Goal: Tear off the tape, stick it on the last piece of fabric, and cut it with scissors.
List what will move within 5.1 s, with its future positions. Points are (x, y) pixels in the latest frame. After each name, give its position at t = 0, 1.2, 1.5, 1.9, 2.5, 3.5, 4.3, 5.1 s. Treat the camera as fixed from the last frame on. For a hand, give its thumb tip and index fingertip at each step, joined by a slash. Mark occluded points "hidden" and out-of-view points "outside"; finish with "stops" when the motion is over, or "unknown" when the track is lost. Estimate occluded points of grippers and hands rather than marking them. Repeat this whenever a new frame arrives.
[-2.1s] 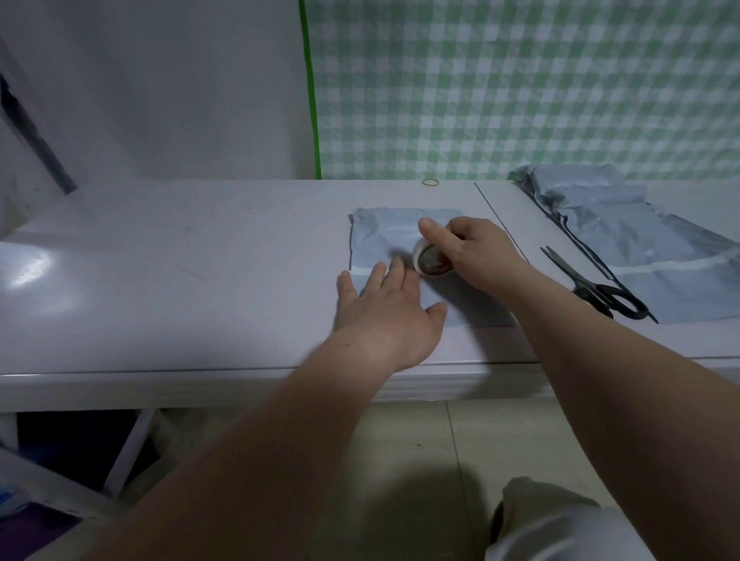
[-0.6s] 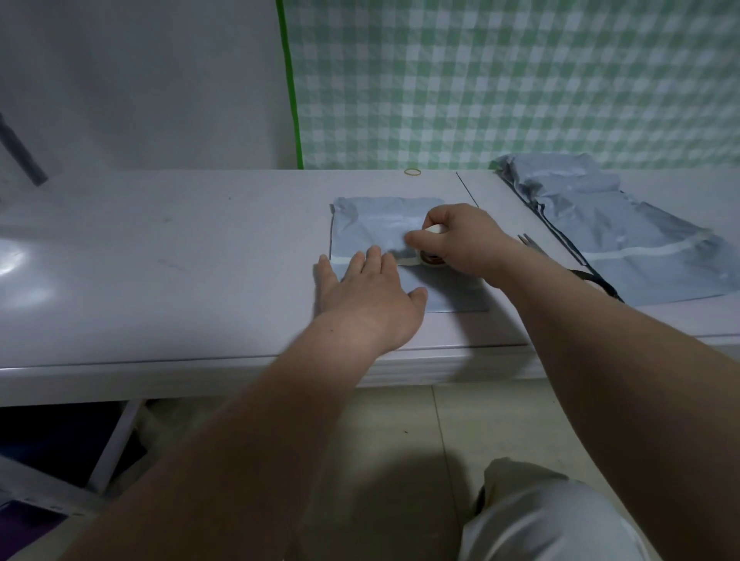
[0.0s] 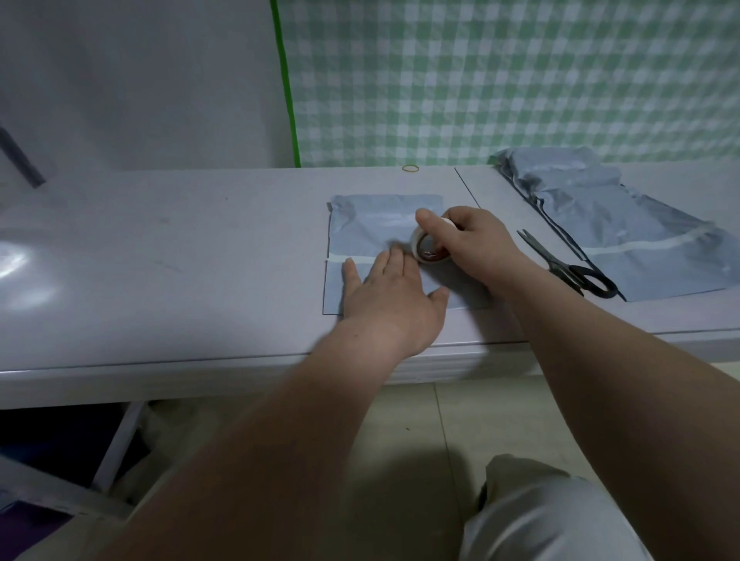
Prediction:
white tape roll: (431, 243) (446, 241) (447, 241) (452, 244) (466, 244) (465, 244) (488, 244) (489, 243)
left hand: (439, 281)/(406, 241) (449, 271)/(411, 243) (460, 282)/(420, 246) (462, 283)/(422, 244) (464, 284)/(421, 246) (460, 281)/(436, 245) (458, 280)/(441, 243) (477, 280)/(456, 250)
right hand: (416, 210)/(436, 241) (424, 225)/(443, 238) (423, 214)/(454, 242) (432, 215)/(459, 238) (443, 225)/(472, 240) (443, 220)/(478, 238) (470, 231)/(490, 239) (457, 226)/(499, 239)

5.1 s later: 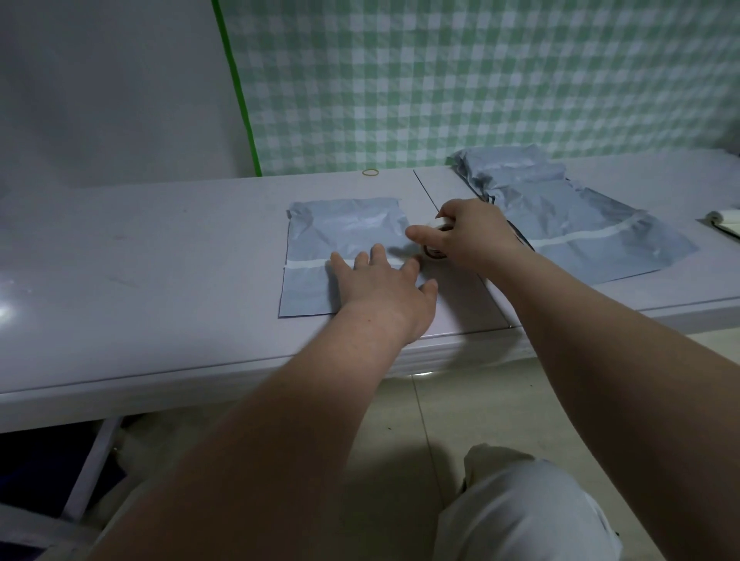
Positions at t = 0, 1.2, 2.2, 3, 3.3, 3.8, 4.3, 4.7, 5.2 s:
white tape roll: (438, 241) (442, 237) (417, 229) (418, 227) (418, 226) (455, 222) (454, 251) stops
black-handled scissors: hidden (512, 257) (467, 291) (457, 284) (453, 280) (496, 260) (504, 259) stops
left hand: (429, 277)/(411, 250) (436, 236)/(426, 238) (414, 234)/(408, 231) (418, 233)/(411, 230) (416, 232)/(411, 229) (445, 223)/(434, 218) (390, 205)/(407, 194) (351, 280)/(354, 253) (338, 283)/(315, 254)
right hand: (408, 226)/(447, 236) (501, 258)/(510, 251) (465, 295)/(466, 281) (466, 286)/(462, 273) (464, 284)/(458, 268) (513, 263)/(518, 253) (475, 226)/(468, 220) (353, 268)/(358, 271) (369, 271)/(389, 265)

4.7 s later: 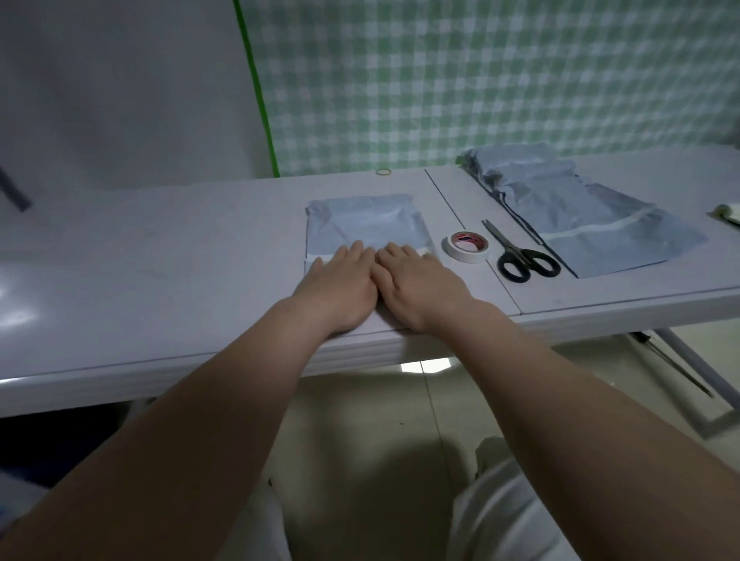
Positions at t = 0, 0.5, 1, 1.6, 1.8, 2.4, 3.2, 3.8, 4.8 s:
gray-blue fabric piece: (370, 244) (370, 244) (366, 246) (384, 200) (457, 184) (620, 228) (599, 245) (584, 244) (572, 236)
left hand: (369, 271)/(370, 247) (357, 274)/(333, 248) (325, 250)/(330, 233) (356, 185)/(364, 160) (433, 171)/(448, 136) (601, 234)/(584, 192) (559, 242)/(562, 250) (591, 241)/(569, 201) (576, 242)/(551, 205)
right hand: (372, 258)/(375, 263) (386, 263)/(404, 258) (405, 234)/(408, 228) (420, 190)/(401, 172) (496, 172)/(463, 154) (649, 215)/(608, 177) (646, 217)/(649, 212) (582, 218)/(608, 196) (575, 215)/(605, 205)

